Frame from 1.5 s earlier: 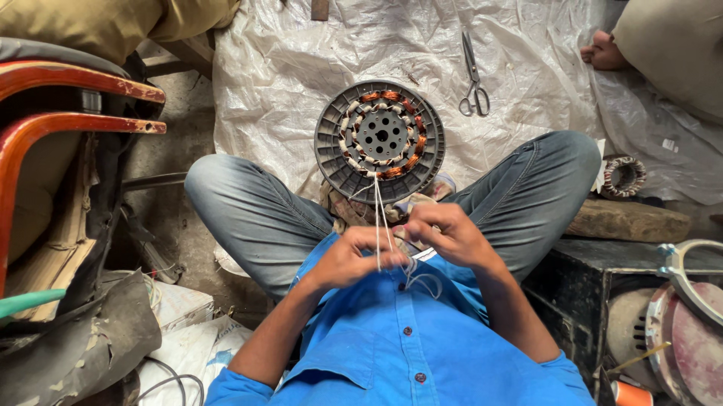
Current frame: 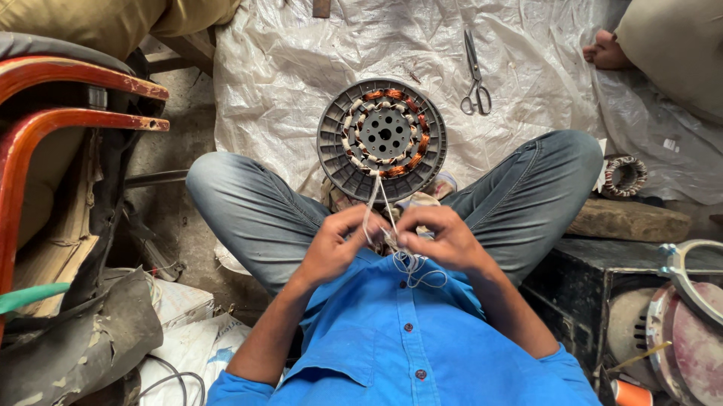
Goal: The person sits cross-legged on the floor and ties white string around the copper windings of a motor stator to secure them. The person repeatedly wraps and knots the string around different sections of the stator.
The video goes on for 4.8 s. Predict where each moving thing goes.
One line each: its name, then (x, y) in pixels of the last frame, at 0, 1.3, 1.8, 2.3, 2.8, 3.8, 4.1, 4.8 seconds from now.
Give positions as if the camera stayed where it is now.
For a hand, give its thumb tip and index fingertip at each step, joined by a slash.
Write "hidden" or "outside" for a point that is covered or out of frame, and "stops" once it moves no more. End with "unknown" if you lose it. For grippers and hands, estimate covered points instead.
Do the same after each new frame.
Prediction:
white string: (393, 235) (389, 232) (373, 232) (395, 226) (392, 227) (381, 229) (404, 237) (408, 258)
left hand: (380, 229)/(387, 230) (342, 201)/(353, 188) (374, 186)/(379, 167) (373, 183)/(377, 170) (376, 185)/(375, 169) (362, 222)/(370, 204) (382, 235)/(381, 223) (395, 253)/(391, 224)
right hand: (401, 242)/(398, 238) (380, 226)/(368, 222) (378, 268)/(362, 261) (412, 273)/(397, 262) (400, 255)/(392, 250) (390, 263)/(382, 260) (454, 231)/(439, 237) (403, 242)/(400, 233)

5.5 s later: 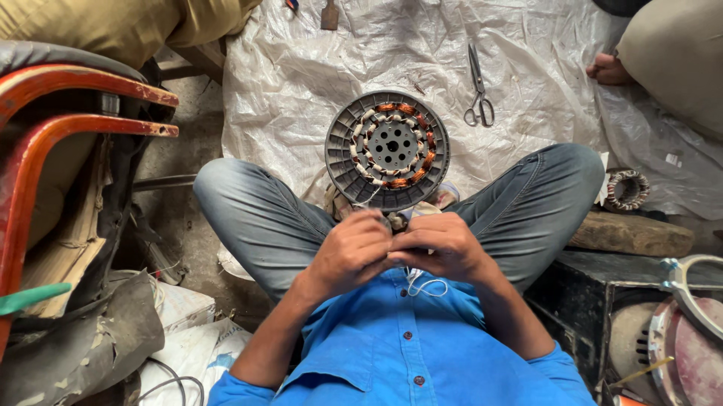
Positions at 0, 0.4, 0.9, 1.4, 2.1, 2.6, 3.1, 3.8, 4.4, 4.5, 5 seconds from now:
white string: (413, 274) (356, 204) (373, 216) (406, 214) (371, 195) (378, 222) (373, 207) (386, 215) (378, 195) stops
left hand: (393, 262)/(390, 241) (223, 200)/(220, 193) (315, 220)/(324, 224) (395, 243)/(393, 209) (364, 234)/(350, 200) (354, 237)/(356, 226) (407, 266)/(401, 261) (382, 215)/(377, 206) (379, 201)/(366, 188) stops
right hand: (398, 254)/(400, 242) (466, 203)/(468, 194) (420, 221)/(423, 211) (401, 237)/(402, 227) (422, 230)/(423, 221) (428, 214)/(425, 202) (447, 194)/(434, 181) (405, 219)/(402, 210) (415, 184)/(422, 182) stops

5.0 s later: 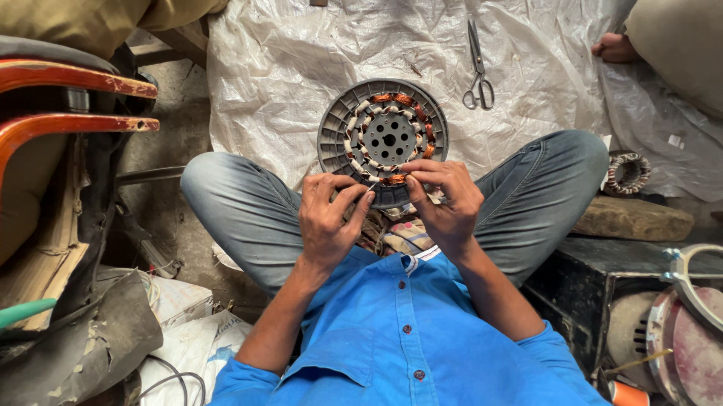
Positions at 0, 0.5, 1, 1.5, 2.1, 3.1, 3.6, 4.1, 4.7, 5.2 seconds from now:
white string: (373, 188) (371, 185) (365, 186) (366, 184) (373, 184) (386, 201) (391, 204) (391, 192) (392, 204) (378, 187)
left hand: (371, 194)/(364, 188) (362, 187)/(357, 180) (362, 187)/(357, 174) (364, 189)/(357, 173) (370, 191)/(362, 184) (388, 201)/(383, 182) (384, 200)/(365, 204) (383, 199)/(391, 213) (390, 204)/(381, 209) (374, 196)/(362, 186)
right hand: (407, 178)/(416, 177) (408, 169)/(410, 166) (397, 165)/(403, 159) (398, 165)/(402, 158) (394, 183)/(402, 177) (395, 196)/(409, 191) (412, 213)/(419, 207) (425, 203)/(424, 193) (413, 204)/(423, 200) (410, 173)/(423, 174)

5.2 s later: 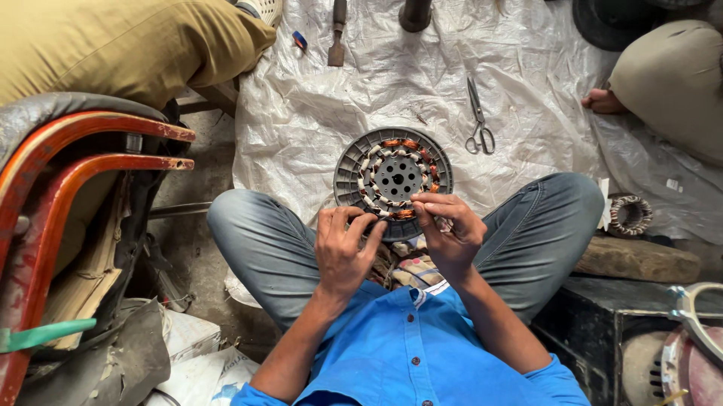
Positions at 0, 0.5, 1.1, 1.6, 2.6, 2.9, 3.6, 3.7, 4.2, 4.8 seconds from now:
white string: (386, 218) (382, 217) (382, 217) (382, 215) (379, 215) (380, 215) (383, 213) (383, 212) (385, 224) (387, 255)
left hand: (383, 226)/(372, 217) (381, 224)/(372, 220) (380, 223)/(371, 220) (379, 222)/(370, 220) (379, 223)/(371, 219) (377, 222)/(369, 216) (380, 225)/(382, 215) (381, 224)/(381, 214) (398, 246)/(391, 242) (401, 287)/(410, 265)
right hand: (415, 204)/(427, 205) (407, 203)/(421, 207) (408, 202)/(422, 205) (405, 203)/(419, 208) (404, 206)/(419, 210) (402, 201)/(413, 204) (394, 194)/(399, 189) (394, 193)/(399, 188) (405, 221)/(409, 209) (402, 297)/(393, 290)

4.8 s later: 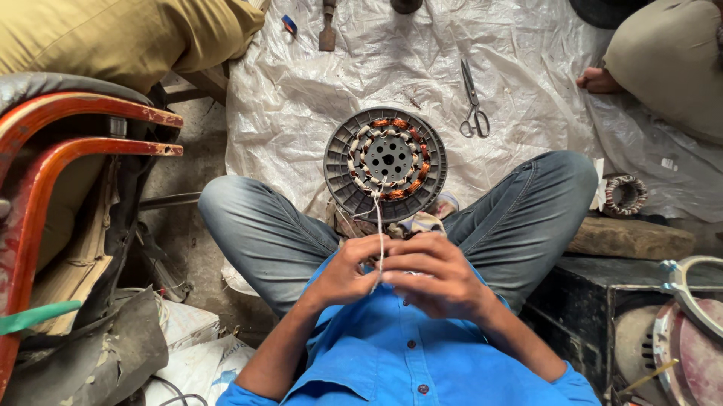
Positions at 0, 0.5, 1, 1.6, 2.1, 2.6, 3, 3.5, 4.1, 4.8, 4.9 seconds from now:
white string: (381, 239) (378, 232) (384, 234) (397, 244) (385, 234) (390, 251) (382, 259) (389, 254) (386, 254) (385, 267) (380, 268)
left hand: (396, 272)/(405, 249) (388, 263)/(397, 243) (395, 275)/(405, 249) (414, 261)/(421, 237) (391, 262)/(392, 257) (402, 299)/(403, 288) (393, 255)/(396, 244) (405, 314)/(413, 303) (392, 275)/(395, 279) (384, 246)/(395, 240) (385, 251)/(393, 250)
right hand: (396, 280)/(387, 273) (378, 232)/(372, 207) (369, 240)/(375, 223) (488, 310)/(484, 304) (432, 236)/(417, 242) (389, 236)/(382, 232) (398, 324)/(393, 321) (393, 236)/(384, 235) (406, 240)/(410, 253) (408, 344)/(411, 338) (411, 324)/(413, 314)

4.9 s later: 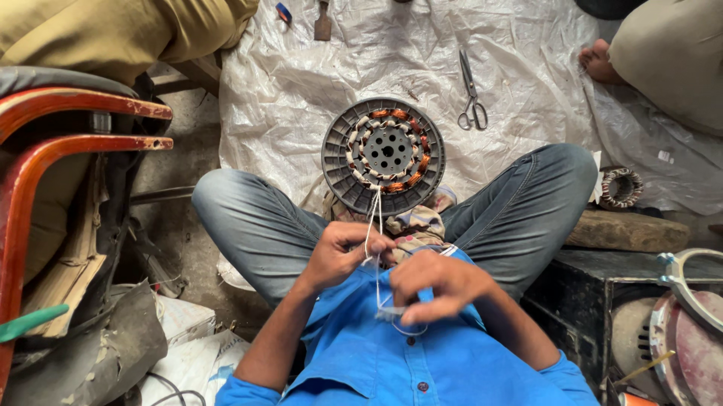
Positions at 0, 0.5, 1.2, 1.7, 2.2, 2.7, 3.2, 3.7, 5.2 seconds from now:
white string: (378, 262) (381, 249) (392, 268) (381, 268) (378, 271) (382, 266) (383, 265) (408, 269) (388, 212)
left hand: (384, 245)/(392, 243) (391, 288)/(400, 277) (406, 301)/(408, 286) (387, 356)/(407, 352) (357, 264)/(367, 256) (352, 199)/(366, 190) (381, 195)/(383, 184) (406, 276)/(404, 268) (381, 209)/(377, 209)
right hand: (410, 319)/(412, 308) (389, 232)/(384, 233) (428, 293)/(437, 298) (381, 263)/(371, 255) (388, 330)/(368, 321) (391, 336)/(376, 327) (394, 340)/(378, 331) (449, 288)/(443, 271) (402, 213)/(407, 204)

